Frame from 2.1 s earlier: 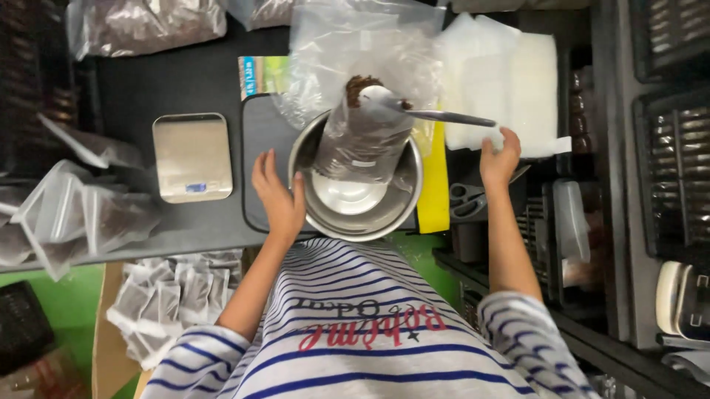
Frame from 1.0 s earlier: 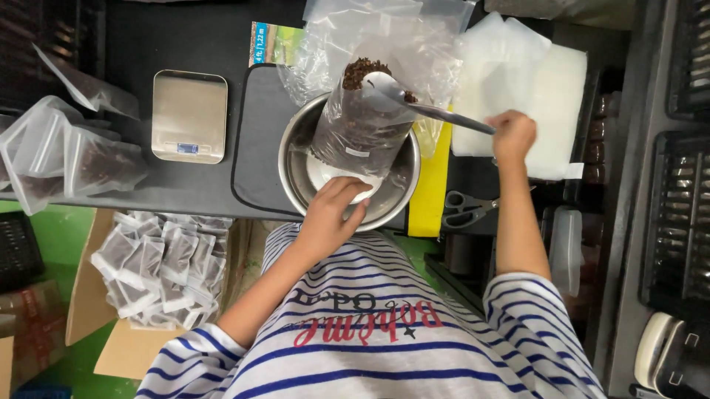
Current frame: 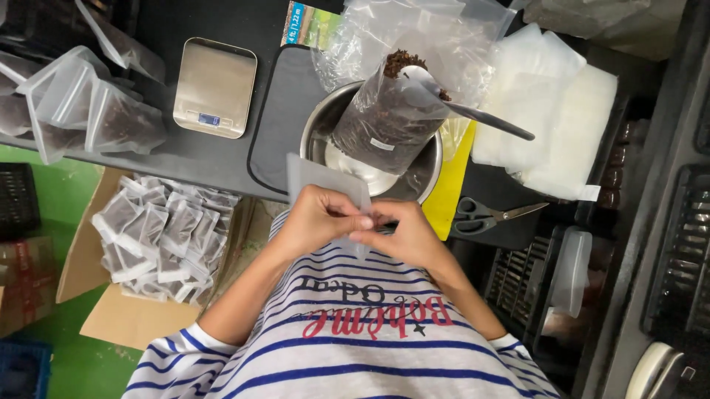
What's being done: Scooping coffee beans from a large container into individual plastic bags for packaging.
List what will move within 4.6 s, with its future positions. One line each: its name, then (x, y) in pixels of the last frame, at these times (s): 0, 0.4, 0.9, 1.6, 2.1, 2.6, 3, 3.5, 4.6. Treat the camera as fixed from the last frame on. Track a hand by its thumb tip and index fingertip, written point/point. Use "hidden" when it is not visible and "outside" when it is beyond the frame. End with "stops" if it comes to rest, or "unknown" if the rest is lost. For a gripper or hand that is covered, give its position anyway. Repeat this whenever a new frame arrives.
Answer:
large metal spoon: (464, 110) (464, 110) (464, 110) (464, 110) (464, 110) (464, 110) (464, 110) (460, 100) (482, 76)
small frosted zip pouch: (327, 191) (312, 177) (289, 145) (312, 133) (324, 130) (334, 138) (332, 147) (347, 199) (324, 141)
left hand: (372, 224)/(365, 222) (345, 192)/(333, 207) (334, 183)/(330, 190) (261, 122)/(251, 98) (276, 107)/(260, 91) (283, 114)/(276, 117) (319, 176)/(292, 81) (352, 191)/(360, 148) (329, 163)/(332, 115)
right hand: (350, 239)/(361, 223) (353, 192)/(361, 205) (340, 188)/(335, 188) (331, 181)/(348, 137) (334, 183)/(362, 144) (343, 184)/(369, 148) (350, 199)/(372, 165) (475, 94)/(471, 91) (496, 64)/(490, 61)

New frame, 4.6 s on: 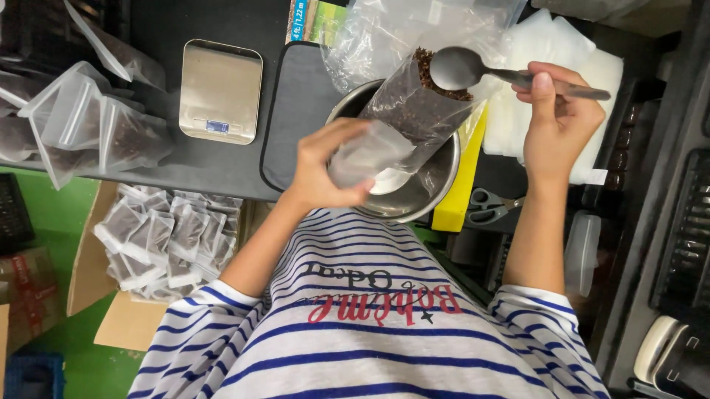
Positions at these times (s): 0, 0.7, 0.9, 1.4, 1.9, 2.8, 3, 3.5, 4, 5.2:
large metal spoon: (516, 78) (489, 72) (508, 65) (498, 62) (508, 107) (506, 128) (495, 130) (464, 129) (482, 133) (499, 143)
large clear bag of coffee beans: (422, 106) (422, 106) (422, 106) (422, 106) (422, 106) (437, 113) (431, 114) (421, 116) (415, 125) (423, 101)
small frosted zip pouch: (366, 157) (368, 159) (339, 197) (372, 166) (392, 165) (366, 121) (357, 131) (363, 133) (360, 136) (359, 108)
left hand: (373, 180)/(372, 129) (374, 188)/(361, 109) (357, 228)/(406, 193) (385, 187)/(395, 117) (401, 205)/(410, 134) (355, 109)/(409, 72) (339, 111)/(376, 76) (350, 116)/(384, 77) (355, 120)/(387, 83) (373, 141)/(352, 77)
right hand: (542, 72)/(531, 67) (495, 74)/(487, 70) (524, 71)/(515, 66) (511, 63)/(505, 55) (533, 97)/(516, 103) (518, 129)/(516, 91) (488, 117)/(474, 102) (464, 131)/(456, 126) (469, 125)/(469, 111) (521, 142)/(506, 138)

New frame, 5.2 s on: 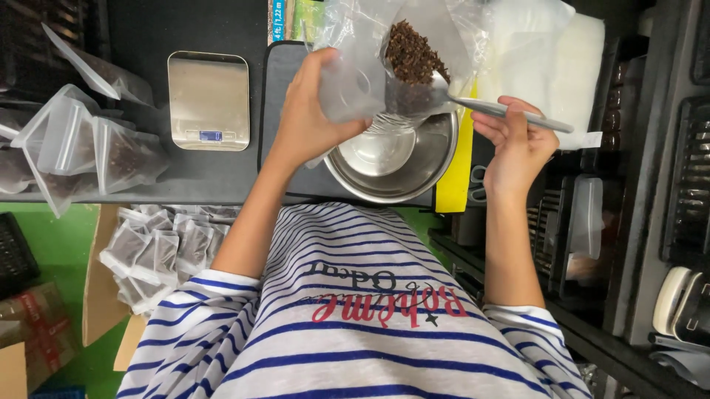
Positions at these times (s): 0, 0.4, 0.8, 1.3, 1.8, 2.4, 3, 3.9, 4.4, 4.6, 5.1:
large metal spoon: (494, 109) (493, 86) (551, 45) (533, 43) (475, 64) (492, 73) (515, 49) (479, 80) (496, 62) (522, 44) (522, 34)
small frosted zip pouch: (349, 89) (347, 69) (359, 29) (364, 36) (390, 113) (366, 79) (385, 39) (389, 116) (368, 71) (349, 45) (381, 51)
left hand: (367, 121)/(339, 58) (363, 108)/(335, 43) (374, 60)/outside (383, 72)/outside (418, 139)/(379, 83) (383, 113)/(355, 47) (413, 76)/outside (414, 138)/(380, 91) (391, 112)/(359, 26) (373, 79)/outside (399, 91)/(375, 6)
right hand: (516, 103)/(500, 101) (517, 80)/(502, 80) (591, 33)/(571, 35) (549, 55)/(536, 42) (492, 55)/(471, 62) (524, 62)/(503, 65) (545, 47)/(523, 38) (497, 69)/(478, 73) (535, 51)/(513, 54) (565, 36)/(542, 38) (540, 52)/(526, 37)

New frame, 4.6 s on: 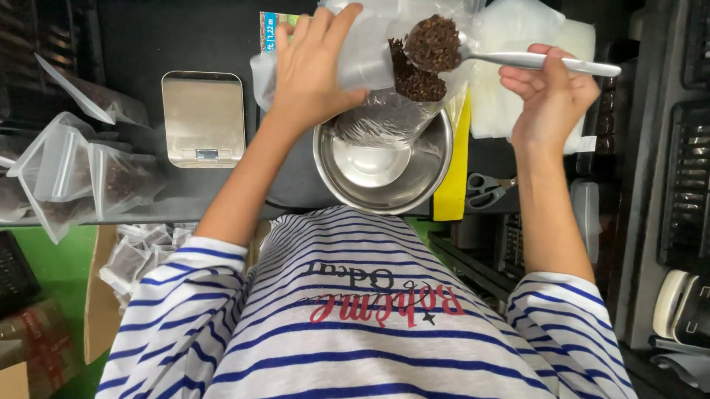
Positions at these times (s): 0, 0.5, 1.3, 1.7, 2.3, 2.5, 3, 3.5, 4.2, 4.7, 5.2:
large metal spoon: (510, 59) (508, 57) (487, 83) (497, 49) (528, 55) (463, 45) (500, 72) (515, 78) (525, 100) (556, 120) (552, 128)
small frosted zip pouch: (338, 64) (370, 70) (380, 123) (353, 50) (359, 64) (360, 110) (360, 112) (361, 85) (165, 95) (163, 102) (163, 102)
left hand: (364, 96)/(358, 12) (390, 108)/(363, 27) (405, 151)/(367, 90) (369, 88)/(345, 8) (388, 96)/(347, 20) (383, 139)/(355, 80) (385, 138)/(356, 76) (400, 109)/(360, 35) (201, 96)/(133, 82) (197, 124)/(94, 111) (203, 112)/(101, 90)
right hand: (553, 51)/(530, 52) (527, 74)/(512, 59) (510, 64)/(489, 72) (535, 31)/(511, 40) (544, 70)/(528, 54) (467, 45)/(454, 54) (535, 55)/(512, 61) (566, 80)/(544, 75) (566, 133)/(554, 113) (591, 163)/(586, 139) (589, 167)/(585, 146)

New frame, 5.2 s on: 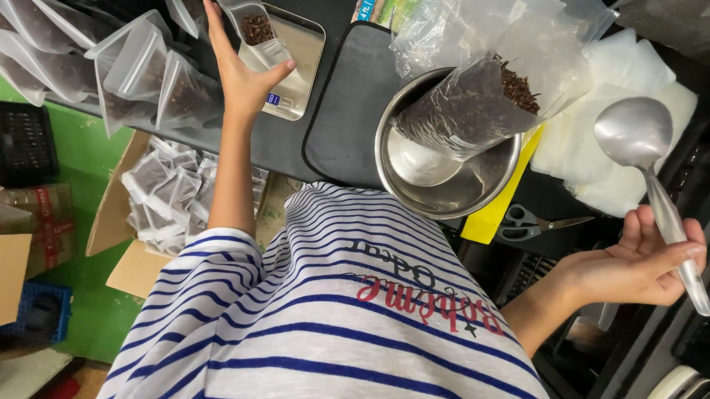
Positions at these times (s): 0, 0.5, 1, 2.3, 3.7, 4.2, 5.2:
large metal spoon: (657, 194) (637, 138) (549, 117) stops
small frosted zip pouch: (260, 33) (296, 47) (358, 127) (342, 152) outside stops
small frosted zip pouch: hidden hidden hidden hidden (613, 115) (494, 205) (405, 154)
left hand: (293, 57)/(206, 2) (316, 63)/(276, 13) (375, 140)/(344, 104) (350, 144)/(351, 143) outside (477, 198)/(483, 190) (435, 186)/(424, 189)
right hand: (698, 250)/(693, 225) (680, 187)/(675, 165) (590, 193)/(594, 189) (349, 145)/(354, 146) (591, 139)/(595, 139) (525, 203)/(519, 203) (394, 213)/(410, 190)

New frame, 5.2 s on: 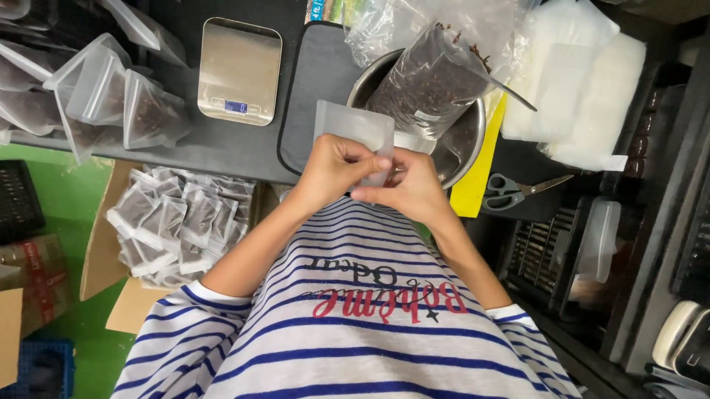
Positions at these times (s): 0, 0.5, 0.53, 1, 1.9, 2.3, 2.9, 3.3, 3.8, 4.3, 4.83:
large metal spoon: (490, 80) (490, 80) (490, 80) (490, 80) (490, 80) (490, 80) (490, 80) (492, 79) (508, 52) (517, 56) (523, 74)
small frosted zip pouch: (355, 135) (321, 140) (322, 137) (338, 101) (363, 116) (368, 114) (385, 141) (375, 137) (399, 131) (407, 131) (413, 131)
left hand: (389, 161)/(380, 167) (374, 153)/(357, 172) (373, 151)/(356, 171) (358, 143)/(344, 160) (311, 99)/(294, 81) (318, 99)/(306, 92) (372, 183)/(371, 91) (382, 133)/(380, 96) (384, 94)/(417, 98) (406, 108)/(413, 93) (408, 106)/(423, 95)
right hand: (354, 193)/(366, 169) (379, 151)/(387, 170) (378, 151)/(387, 170) (375, 150)/(370, 154) (377, 163)/(401, 123) (378, 165)/(402, 125) (400, 180)/(411, 139) (510, 81)/(521, 75) (528, 47)/(510, 50) (549, 45)/(531, 47) (559, 57)/(541, 61)

